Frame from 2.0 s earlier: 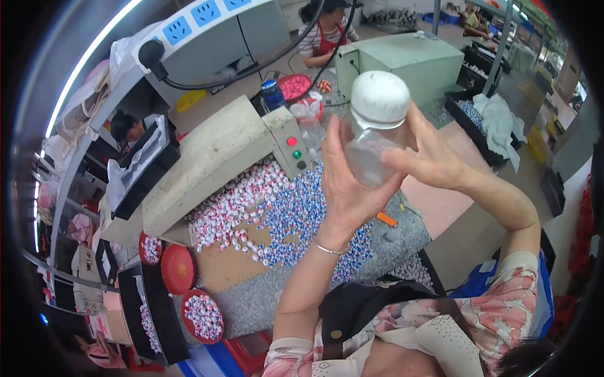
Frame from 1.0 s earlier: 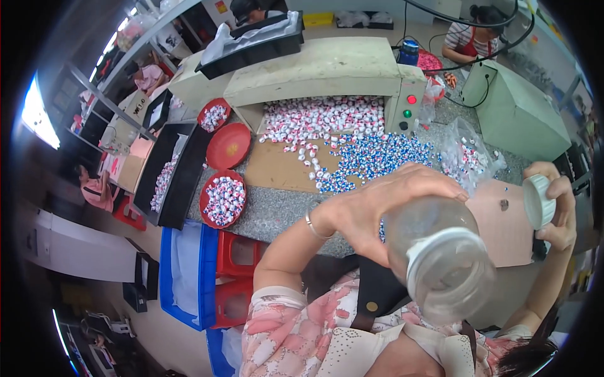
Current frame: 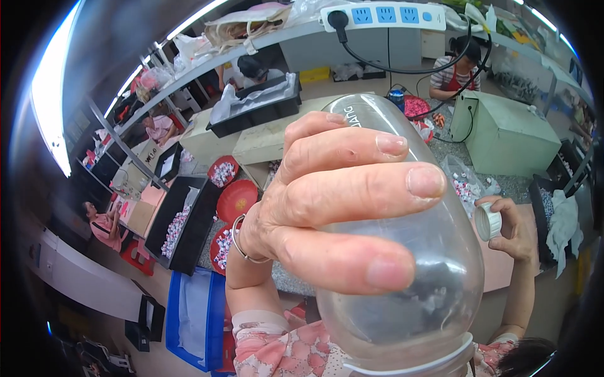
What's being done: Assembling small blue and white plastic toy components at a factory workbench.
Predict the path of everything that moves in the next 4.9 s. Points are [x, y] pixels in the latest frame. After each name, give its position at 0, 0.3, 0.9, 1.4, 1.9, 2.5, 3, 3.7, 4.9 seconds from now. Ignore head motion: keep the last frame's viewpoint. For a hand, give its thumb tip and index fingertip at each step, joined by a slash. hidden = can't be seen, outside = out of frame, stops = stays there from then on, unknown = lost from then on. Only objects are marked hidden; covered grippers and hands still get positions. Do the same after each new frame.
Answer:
clear plastic water bottle: [396, 236] [417, 221] [434, 201] [451, 200] [467, 183] [480, 171] [489, 163] [468, 210] [430, 258]
white bottle cap: [488, 221] [488, 220] [493, 225] [495, 226] [495, 226] [497, 225] [494, 227] [490, 230] [460, 249]
left hand: [392, 298]/[405, 274] [431, 266]/[453, 275] [476, 227]/[467, 258] [399, 332]/[475, 349] [509, 206]/[515, 250] [522, 205]/[517, 257] [534, 189]/[544, 228] [452, 243]/[492, 179] [411, 290]/[439, 232]
right hand: [489, 251]/[493, 209] [487, 249]/[489, 208] [490, 251]/[491, 211] [490, 253]/[492, 210] [487, 254]/[490, 210] [486, 253]/[490, 211] [487, 254]/[489, 213] [489, 254]/[489, 213] [455, 284]/[458, 231]

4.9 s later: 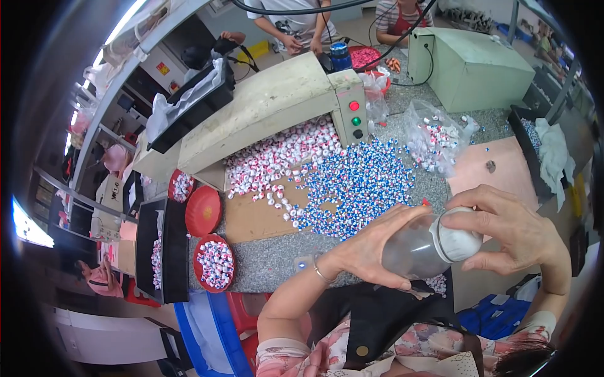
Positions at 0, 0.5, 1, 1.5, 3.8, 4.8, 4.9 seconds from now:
clear plastic water bottle: [422, 247] [437, 211] [507, 64] hidden hidden hidden hidden
white bottle cap: [460, 234] [462, 181] hidden hidden hidden hidden hidden
left hand: [406, 283]/[427, 207] [433, 250]/[420, 178] [436, 201]/[423, 102] [359, 192]/[361, 159] [349, 259]/[355, 247] [283, 300]/[286, 299] [286, 303]/[293, 305]
right hand: [459, 278]/[453, 212] [463, 228]/[459, 152] [523, 93]/[504, 38] unknown

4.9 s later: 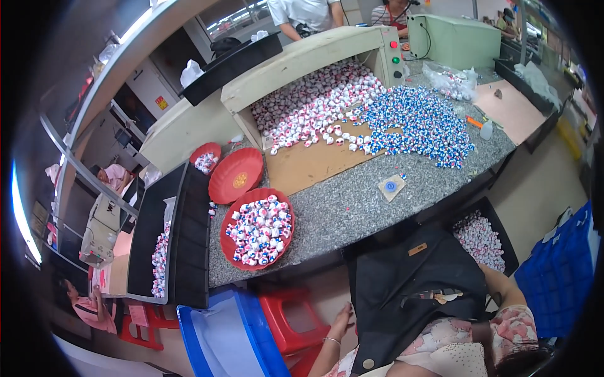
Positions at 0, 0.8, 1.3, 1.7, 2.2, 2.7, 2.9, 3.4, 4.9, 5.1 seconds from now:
white and pink toy head: hidden hidden hidden hidden hidden hidden hidden hidden [365, 151] [365, 167]
left hand: [342, 304]/[349, 307] [355, 298]/[372, 308] [336, 274]/[343, 273] [345, 273]/[344, 271] [339, 306]/[335, 295] [339, 170]/[337, 166] [345, 141]/[345, 135] [331, 62]/[355, 95] [368, 156]/[365, 149] [366, 171]/[364, 163]
right hand: [460, 267]/[458, 272] [446, 194]/[440, 200] [458, 249]/[453, 257] [477, 214]/[475, 224] [443, 211]/[441, 209] [409, 163]/[406, 159] [400, 155]/[398, 149] [418, 156]/[415, 149] [395, 162]/[389, 158] [398, 160]/[393, 156]

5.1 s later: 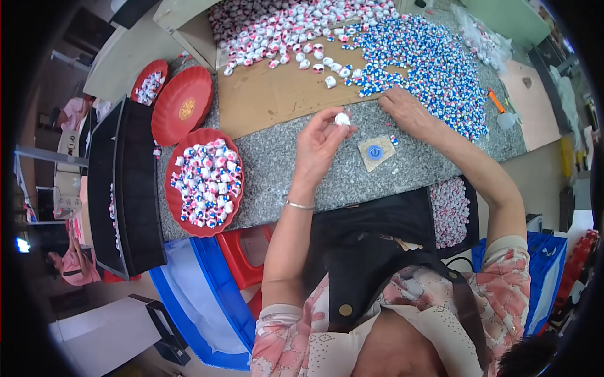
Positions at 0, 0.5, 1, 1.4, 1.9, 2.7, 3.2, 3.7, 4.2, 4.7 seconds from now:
white and pink toy head: [343, 120] [346, 165] [334, 171] [337, 167] [367, 170] hidden hidden hidden hidden hidden
small blue toy body: hidden [406, 148] [383, 152] [371, 152] [375, 164] hidden hidden hidden hidden hidden
white and pink toy head: [330, 82] [330, 82] [330, 82] [330, 82] [330, 82] [330, 82] [335, 120] [339, 165] [344, 169] [370, 174]
small blue toy body: hidden hidden hidden hidden hidden hidden [408, 137] [394, 141] [371, 151] [378, 168]
left hand: [343, 127]/[343, 113] [345, 174]/[345, 153] [338, 182]/[334, 161] [343, 176]/[336, 157] [363, 178]/[362, 160] [214, 175]/[198, 160] [336, 89]/[334, 78] [342, 175]/[341, 154] [346, 179]/[342, 158] [371, 183]/[372, 163]
right hand: [387, 109]/[382, 102] [410, 154]/[406, 147] [396, 156]/[391, 151] [388, 157]/[383, 154] [379, 166]/[373, 163] [393, 113]/[393, 109] [414, 139]/[409, 129] [404, 143]/[400, 138] [389, 158]/[383, 152] [384, 172]/[377, 164]

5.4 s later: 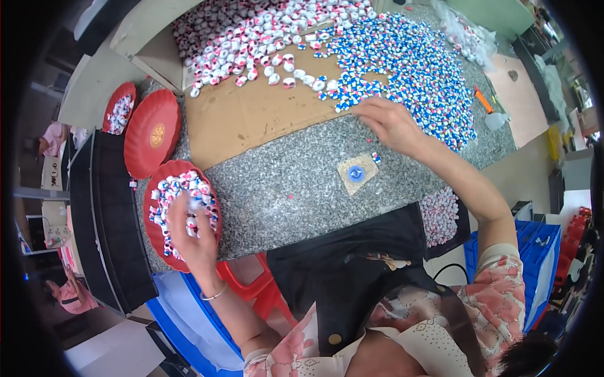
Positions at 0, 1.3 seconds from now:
white and pink toy head: [289, 83] [304, 206]
left hand: [203, 209]/[188, 193] [308, 215]/[303, 192]
right hand: [359, 124]/[352, 115] [406, 163]/[403, 159]

